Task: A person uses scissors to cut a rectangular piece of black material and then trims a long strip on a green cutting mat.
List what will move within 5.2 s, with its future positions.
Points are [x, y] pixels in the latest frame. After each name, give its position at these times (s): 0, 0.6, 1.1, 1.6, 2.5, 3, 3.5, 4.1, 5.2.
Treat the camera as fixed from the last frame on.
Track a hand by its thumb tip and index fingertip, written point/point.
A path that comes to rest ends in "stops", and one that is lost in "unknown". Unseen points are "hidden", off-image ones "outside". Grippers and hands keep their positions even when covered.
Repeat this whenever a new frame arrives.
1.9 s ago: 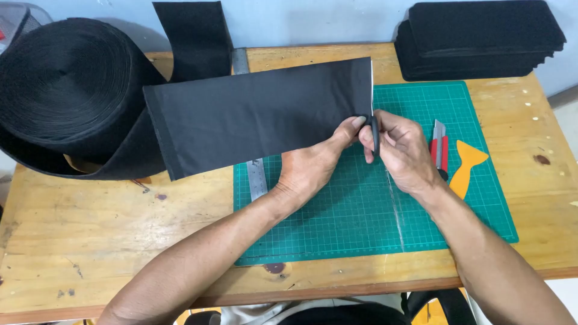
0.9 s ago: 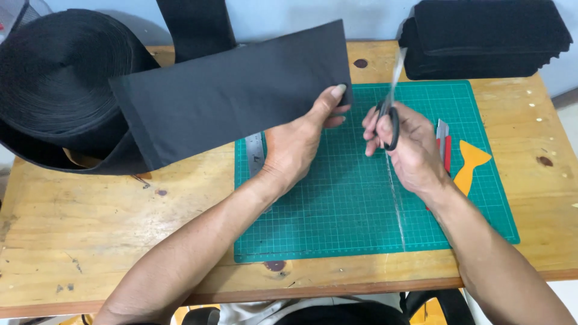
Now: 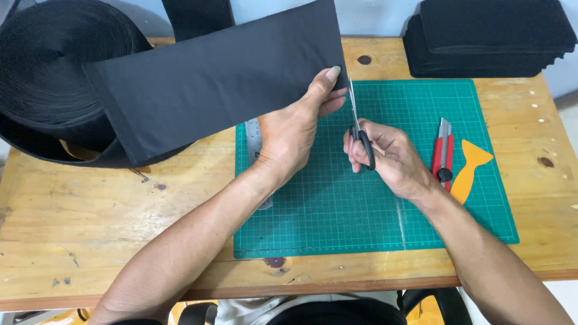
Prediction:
black rectangular fabric piece: [221, 81] [222, 82] [223, 80] [229, 80] [239, 82] [246, 83] [251, 88] [254, 91] [312, 74]
black-handled scissors: [357, 125] [358, 123] [356, 124] [357, 123] [361, 120] [363, 119] [367, 116] [368, 113] [416, 81]
left hand: [339, 73]/[334, 73] [340, 73]/[337, 75] [346, 76]/[338, 77] [348, 76]/[341, 84] [356, 80]/[347, 96] [360, 81]/[351, 98] [367, 85]/[353, 101] [378, 88]/[342, 107] [291, 43]/[282, 35]
right hand: [349, 145]/[353, 163] [348, 141]/[353, 162] [346, 144]/[352, 163] [350, 142]/[353, 163] [351, 140]/[355, 161] [351, 136]/[356, 157] [355, 135]/[358, 154] [356, 130]/[361, 148] [392, 107]/[411, 96]

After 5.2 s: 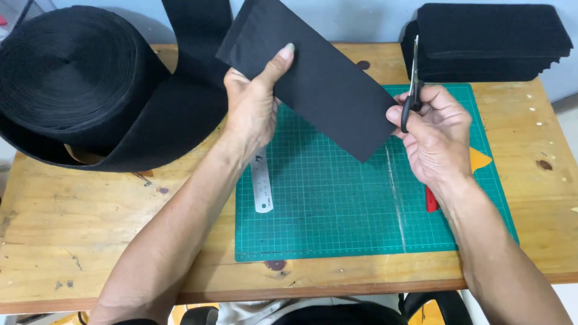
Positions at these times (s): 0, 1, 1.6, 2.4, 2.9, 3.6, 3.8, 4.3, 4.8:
black rectangular fabric piece: [312, 79] [296, 92] [321, 120] [331, 141] [330, 150] [336, 160] [337, 165] [329, 180] [320, 160]
black-handled scissors: [414, 86] [400, 91] [401, 93] [410, 108] [407, 113] [398, 106] [394, 103] [394, 103] [404, 112]
left hand: [290, 50]/[282, 42] [290, 58]/[281, 45] [320, 79]/[323, 74] [332, 97]/[333, 97] [336, 103]/[340, 91] [348, 119]/[352, 105] [352, 123]/[350, 119] [354, 127]/[349, 116] [332, 93]/[312, 93]
right hand: [391, 112]/[409, 101] [385, 109]/[391, 106] [387, 109]/[389, 120] [400, 124]/[422, 113] [396, 126]/[414, 127] [385, 114]/[392, 97] [384, 114]/[394, 105] [372, 122]/[376, 123] [402, 128]/[415, 119]

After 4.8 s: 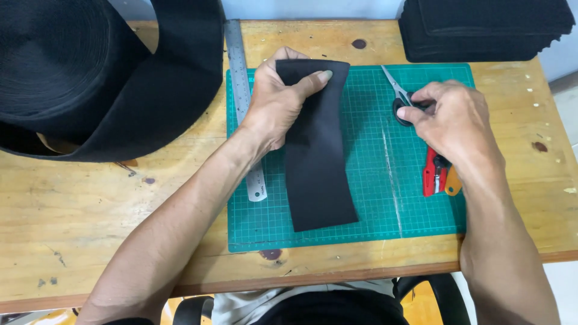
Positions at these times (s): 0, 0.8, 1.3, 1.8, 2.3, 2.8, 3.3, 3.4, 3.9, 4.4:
black rectangular fabric piece: [316, 146] [325, 153] [325, 165] [333, 173] [324, 147] [326, 152] [329, 163] [327, 163] stops
black-handled scissors: [402, 94] [398, 77] [413, 72] [412, 71] [387, 94] [370, 101] [372, 106] [371, 106] stops
left hand: [328, 74]/[307, 73] [348, 88]/[322, 72] [356, 96]/[341, 72] [369, 116]/[362, 96] [344, 70]/[336, 69] [356, 70]/[353, 66] [358, 77]/[350, 74] [357, 78]/[349, 75] [356, 80]/[344, 82] [355, 78]/[343, 80]
right hand: [400, 111]/[413, 101] [382, 102]/[407, 89] [380, 105]/[418, 81] [378, 105]/[411, 84] [378, 121]/[363, 126] [368, 129]/[351, 133] [368, 134]/[349, 133] [365, 134]/[347, 133] [363, 132]/[352, 138] [359, 134]/[349, 136]

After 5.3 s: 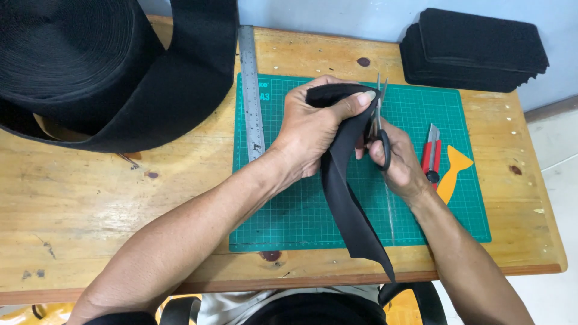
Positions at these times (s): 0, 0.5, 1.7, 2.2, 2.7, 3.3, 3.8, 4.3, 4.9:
black rectangular fabric piece: [336, 173] [335, 172] [330, 172] [329, 171] [331, 171] [330, 169] [329, 168] [326, 167] [321, 166]
right hand: [373, 144]/[359, 150] [368, 145]/[358, 152] [371, 146]/[360, 160] [376, 149]/[357, 156] [374, 149]/[356, 160] [369, 146]/[358, 160] [374, 146]/[357, 160] [369, 148]/[359, 161] [366, 151]/[362, 162]

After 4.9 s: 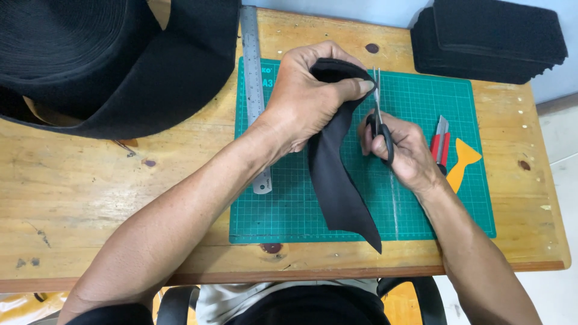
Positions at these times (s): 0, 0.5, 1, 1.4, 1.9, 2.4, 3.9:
black rectangular fabric piece: [326, 155] [318, 154] [313, 152] [309, 153] [312, 144] [362, 145] [368, 166]
black-handled scissors: [377, 115] [378, 121] [374, 118] [373, 120] [401, 99] [402, 99] [384, 109]
left hand: [372, 83]/[364, 76] [368, 90]/[355, 74] [365, 86]/[353, 73] [363, 89]/[351, 75] [356, 69]/[341, 60] [369, 58]/[360, 52] [377, 78]/[363, 78]
right hand: [375, 140]/[368, 152] [381, 143]/[367, 157] [374, 143]/[368, 158] [373, 146]/[366, 159] [398, 123]/[387, 145] [388, 115]/[381, 136] [378, 127]/[354, 108]

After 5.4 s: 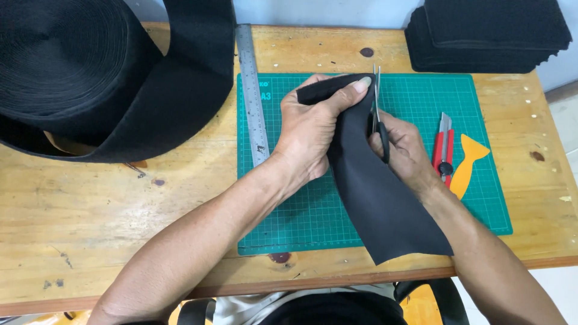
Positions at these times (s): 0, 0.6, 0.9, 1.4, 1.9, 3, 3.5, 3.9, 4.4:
black rectangular fabric piece: [361, 169] [329, 158] [319, 159] [322, 160] [310, 158] [272, 129] [326, 153] [328, 175] [320, 147]
black-handled scissors: [377, 115] [387, 95] [391, 93] [373, 103] [374, 105] [506, 66] [449, 75] [416, 84] [409, 96]
left hand: [363, 84]/[347, 89] [357, 83]/[349, 73] [367, 91]/[357, 96] [358, 91]/[350, 76] [358, 88]/[349, 75] [320, 49]/[311, 42] [370, 95]/[365, 88] [380, 120]/[380, 114] [367, 81]/[354, 66]
right hand: [374, 135]/[361, 138] [369, 126]/[401, 121] [374, 121]/[421, 104] [367, 127]/[409, 102] [369, 127]/[413, 99] [515, 90]/[448, 68] [422, 106]/[432, 83] [392, 115]/[410, 95] [411, 124]/[389, 130]

